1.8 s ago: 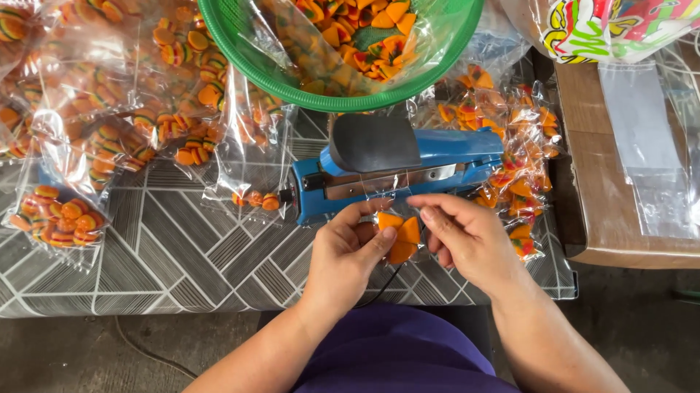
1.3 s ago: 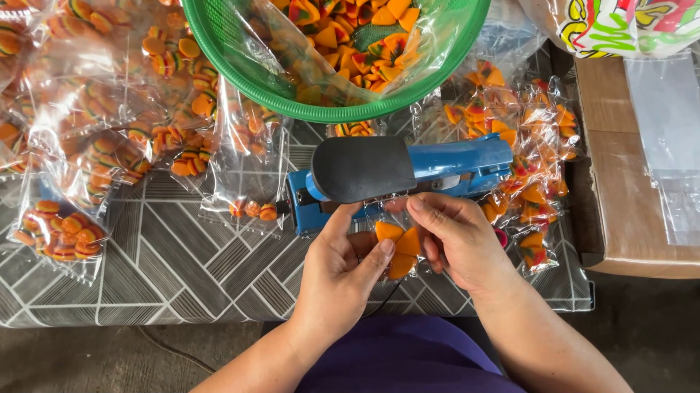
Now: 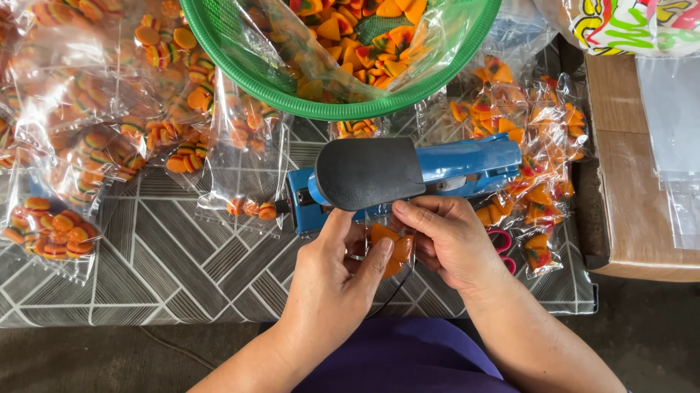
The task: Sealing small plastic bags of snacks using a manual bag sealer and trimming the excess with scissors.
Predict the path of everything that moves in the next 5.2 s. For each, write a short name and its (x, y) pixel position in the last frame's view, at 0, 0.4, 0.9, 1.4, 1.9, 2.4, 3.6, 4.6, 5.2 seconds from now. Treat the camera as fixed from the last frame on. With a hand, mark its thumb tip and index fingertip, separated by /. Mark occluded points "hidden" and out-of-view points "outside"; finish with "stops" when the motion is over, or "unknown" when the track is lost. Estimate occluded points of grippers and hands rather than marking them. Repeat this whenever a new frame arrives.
small clear bag of orange triangle gummies: (389, 245) (398, 243) (407, 238) (385, 270) (382, 280) (380, 287) (374, 277) (372, 293) (371, 293)
small bunch of pizza-slice gummies: hidden hidden hidden hidden hidden hidden outside (412, 232) (400, 247)
left hand: (387, 244)/(379, 187) (395, 245)/(386, 188) (405, 245)/(397, 183) (348, 201)/(359, 190) (383, 239)/(386, 246) (387, 236)/(399, 230) (391, 234)/(403, 210) (396, 236)/(406, 209) (399, 247)/(411, 219)
right hand: (399, 205)/(394, 227) (410, 204)/(400, 221) (419, 201)/(418, 226) (381, 264)/(379, 275) (393, 267)/(412, 209) (491, 94)/(490, 87) (449, 4)/outside (440, 228)/(432, 233) (414, 238)/(406, 239)

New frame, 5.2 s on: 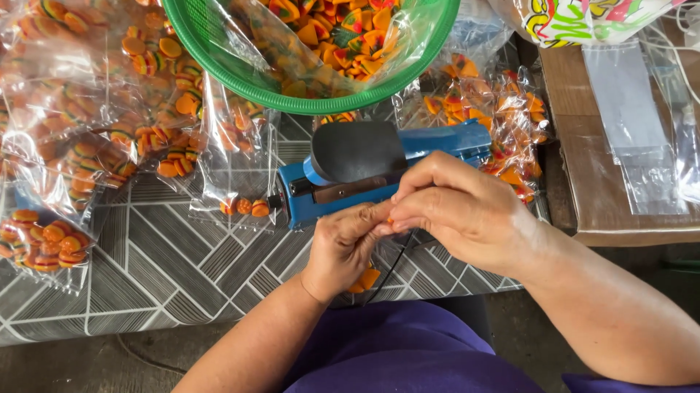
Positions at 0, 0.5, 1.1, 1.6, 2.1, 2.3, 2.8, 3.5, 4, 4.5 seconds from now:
small clear bag of orange triangle gummies: (367, 273) (366, 271) (369, 273) (370, 270) (370, 270) (368, 270) (371, 271) (400, 260) (421, 264) (402, 299)
small bunch of pizza-slice gummies: (392, 222) (404, 211) (391, 210) (394, 221) (385, 220) (392, 217) (398, 216) (418, 237) (427, 248) (408, 257)
left hand: (390, 228)/(399, 201) (387, 225)/(391, 193) (405, 228)/(403, 195) (407, 239)/(405, 195) (400, 230)/(392, 179) (399, 235)/(388, 181) (405, 236)/(393, 182) (414, 267)/(417, 210) (433, 272)/(433, 241) (420, 267)/(413, 256)
right hand: (404, 213)/(396, 213) (419, 195)/(401, 194) (409, 217)/(404, 213) (404, 217)/(402, 217) (399, 224)/(394, 221) (399, 227)/(399, 209) (405, 236)/(406, 208) (450, 227)/(457, 233) (446, 230)/(437, 228) (427, 232)/(432, 228)

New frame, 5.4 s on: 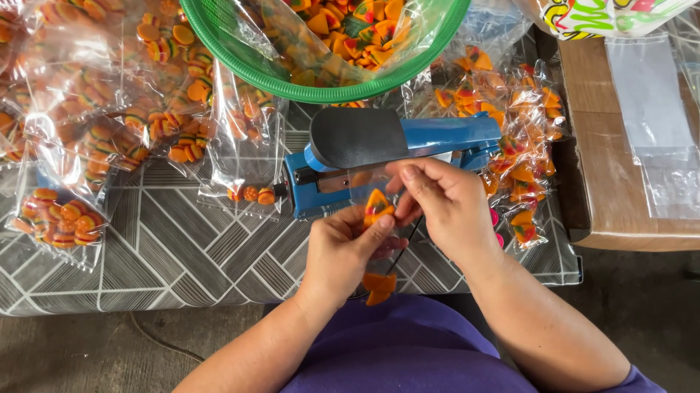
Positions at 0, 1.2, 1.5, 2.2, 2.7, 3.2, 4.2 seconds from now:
blue manual bag sealer: (389, 153) (378, 156) (377, 160) (376, 164) stops
small bunch of pizza-slice gummies: (378, 209) (377, 192) stops
left hand: (397, 216)/(394, 214) (389, 203)/(397, 206) (390, 205)/(398, 205) (403, 230)/(398, 210) (395, 214)/(399, 210) stops
right hand: (402, 171)/(392, 173) (406, 84)/(399, 121) (393, 90)/(396, 129) (386, 103)/(397, 138) stops

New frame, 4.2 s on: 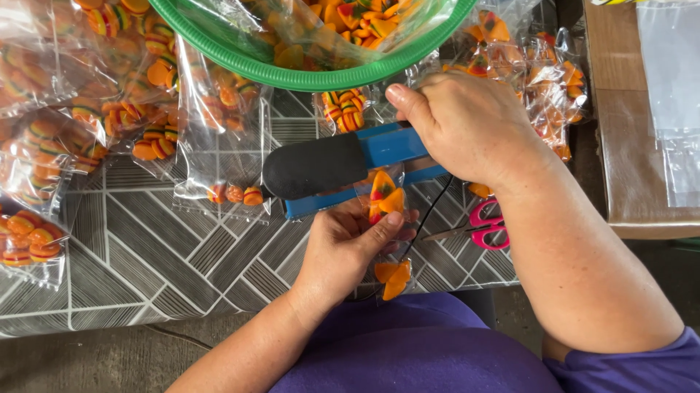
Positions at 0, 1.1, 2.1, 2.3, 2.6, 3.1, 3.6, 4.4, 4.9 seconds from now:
blue manual bag sealer: (374, 159) (400, 152) stops
small clear bag of orange triangle gummies: (390, 254) (397, 264) (396, 270) (397, 270) (396, 270) (394, 270) (395, 271) (396, 273) (396, 277)
pink-handled scissors: (481, 227) (486, 229) (480, 236) (471, 234) (467, 233) (457, 230) (451, 233) (434, 236) (430, 237)
left hand: (399, 214)/(408, 208) (397, 252)/(380, 206) (394, 255)/(396, 216) (395, 255)/(396, 216) (395, 254)/(394, 215) (394, 253)/(393, 217) (396, 254)/(396, 216) stops
right hand: (393, 86)/(407, 128) (513, 235)/(508, 218) (486, 264)/(461, 231) (472, 261)/(444, 230) (468, 259)/(439, 231) (463, 256)/(435, 232) (455, 260)/(430, 236) (435, 263)/(415, 240) (430, 265)/(414, 242)

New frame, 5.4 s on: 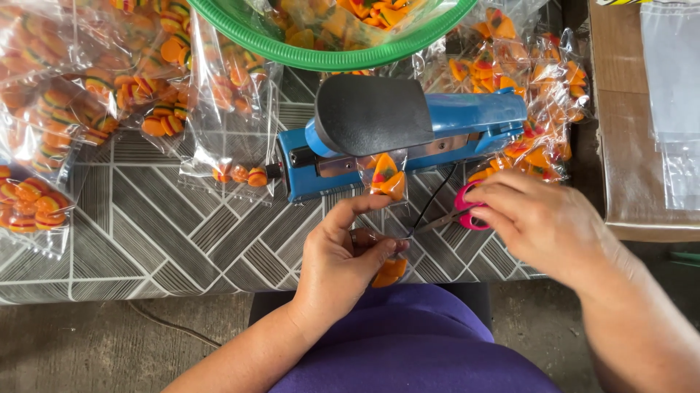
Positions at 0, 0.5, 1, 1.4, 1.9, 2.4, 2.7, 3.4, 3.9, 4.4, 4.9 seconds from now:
small clear bag of orange triangle gummies: (389, 265) (396, 270) (416, 271) (446, 252) (423, 253) (429, 250) (429, 248) (434, 243) (571, 260) (639, 117) hidden
small bunch of pizza-slice gummies: (386, 178) (388, 179) (382, 182) (398, 180) (388, 179) (385, 179) (385, 177) (393, 174) (534, 192) hidden hidden
left hand: (392, 242)/(388, 205) (399, 245)/(388, 197) (387, 218)/(384, 192) (387, 206)/(353, 160) (343, 166)/(353, 160) (332, 152)/(336, 164) (352, 151)/(361, 166) (382, 144)/(380, 190) (384, 218)/(384, 212) (361, 238)/(364, 234) (416, 298)/(406, 274)
right hand: (473, 216)/(463, 200) (386, 272)/(388, 248) (426, 255)/(417, 260) (451, 224)/(439, 223) (414, 217)/(398, 195) (397, 192)/(381, 206) (398, 192)/(381, 203) (403, 191)/(383, 199) (540, 204)/(518, 202) (641, 58)/(620, 59) outside

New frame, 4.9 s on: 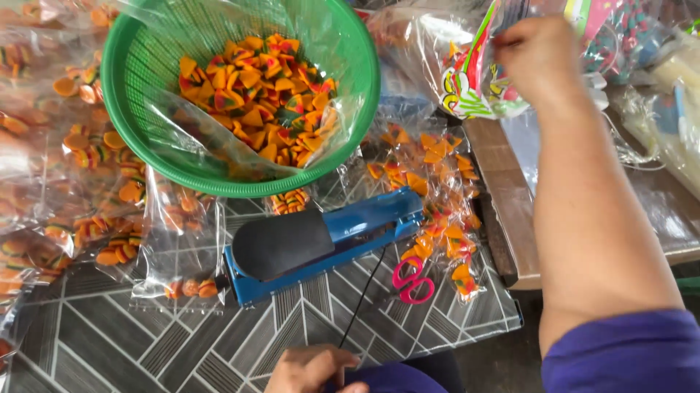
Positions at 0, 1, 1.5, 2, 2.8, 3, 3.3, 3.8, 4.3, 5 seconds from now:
long clear bag with a few gummies: hidden hidden hidden (500, 273) (387, 339) (393, 334) (409, 342) (399, 337) (331, 332) (320, 308)
clear pouch with a few orange gummies: hidden hidden hidden (518, 266) (421, 347) (442, 318) (418, 296) (462, 287) (522, 212) (522, 212)
left hand: (367, 387)/(358, 363) (360, 379)/(349, 362) (359, 375)/(352, 354) (369, 373)/(364, 349) (400, 359)/(408, 329) (401, 355)/(403, 346) (417, 345)/(429, 341) (396, 330)/(414, 308) (331, 342)/(343, 328) (327, 321)/(320, 293)
right hand: (496, 53)/(494, 41) (510, 63)/(515, 79) unknown

